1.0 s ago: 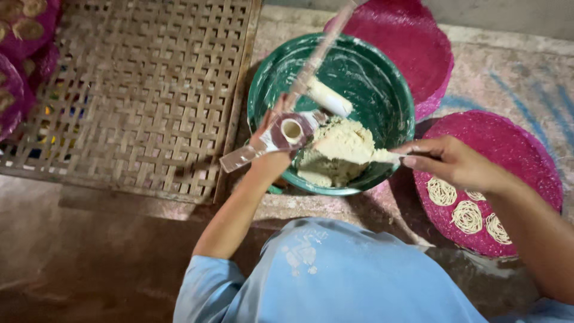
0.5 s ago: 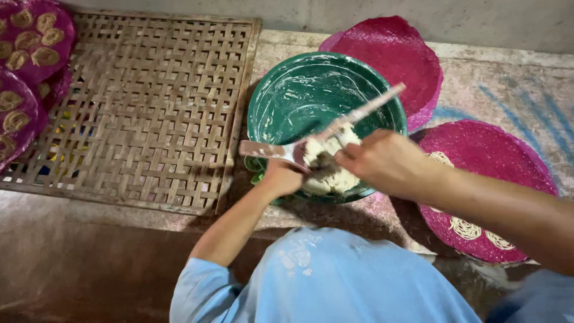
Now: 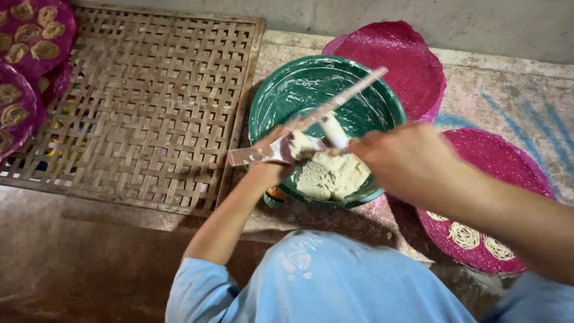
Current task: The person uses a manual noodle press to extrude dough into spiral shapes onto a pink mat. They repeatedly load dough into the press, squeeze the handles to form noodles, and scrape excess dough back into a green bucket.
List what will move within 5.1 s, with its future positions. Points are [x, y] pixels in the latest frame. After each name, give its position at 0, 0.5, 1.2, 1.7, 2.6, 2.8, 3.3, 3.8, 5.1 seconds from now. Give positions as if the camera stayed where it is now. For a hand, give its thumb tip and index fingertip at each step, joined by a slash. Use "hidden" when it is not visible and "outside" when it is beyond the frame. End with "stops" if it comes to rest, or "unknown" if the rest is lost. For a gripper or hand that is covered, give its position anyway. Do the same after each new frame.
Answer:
wooden noodle press: [298, 145] [302, 145] [252, 99] [426, 194] outside outside [571, 247] [484, 242] [499, 196]
small wooden spatula: [335, 151] [325, 149] [314, 148] [306, 171] stops
round pink mat with noodle spirals: [486, 199] [486, 199] [486, 199] [486, 199] [480, 203] [460, 199] [458, 202] [507, 206] [507, 206]
left hand: [310, 154]/[304, 127] [310, 153]/[314, 128] [268, 110]/[263, 95] [388, 215]/[394, 184] [521, 162]/[535, 137] [454, 139]/[448, 133] [407, 209]/[390, 193] [442, 167]/[482, 154] [442, 135]/[457, 137]
right hand: [373, 155]/[355, 141] [338, 155]/[321, 140] [340, 169]/[331, 154] [544, 196]/[498, 138] outside/[555, 272] outside [557, 301]/[554, 259] [524, 274]/[489, 266] [535, 220]/[514, 238]

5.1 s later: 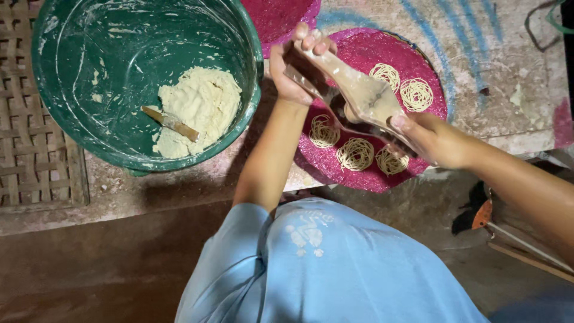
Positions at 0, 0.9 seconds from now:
wooden noodle press: [361, 100] [386, 97]
left hand: [285, 37]/[299, 37] [323, 105]/[317, 69]
right hand: [400, 118]/[390, 140] [431, 119]/[400, 141]

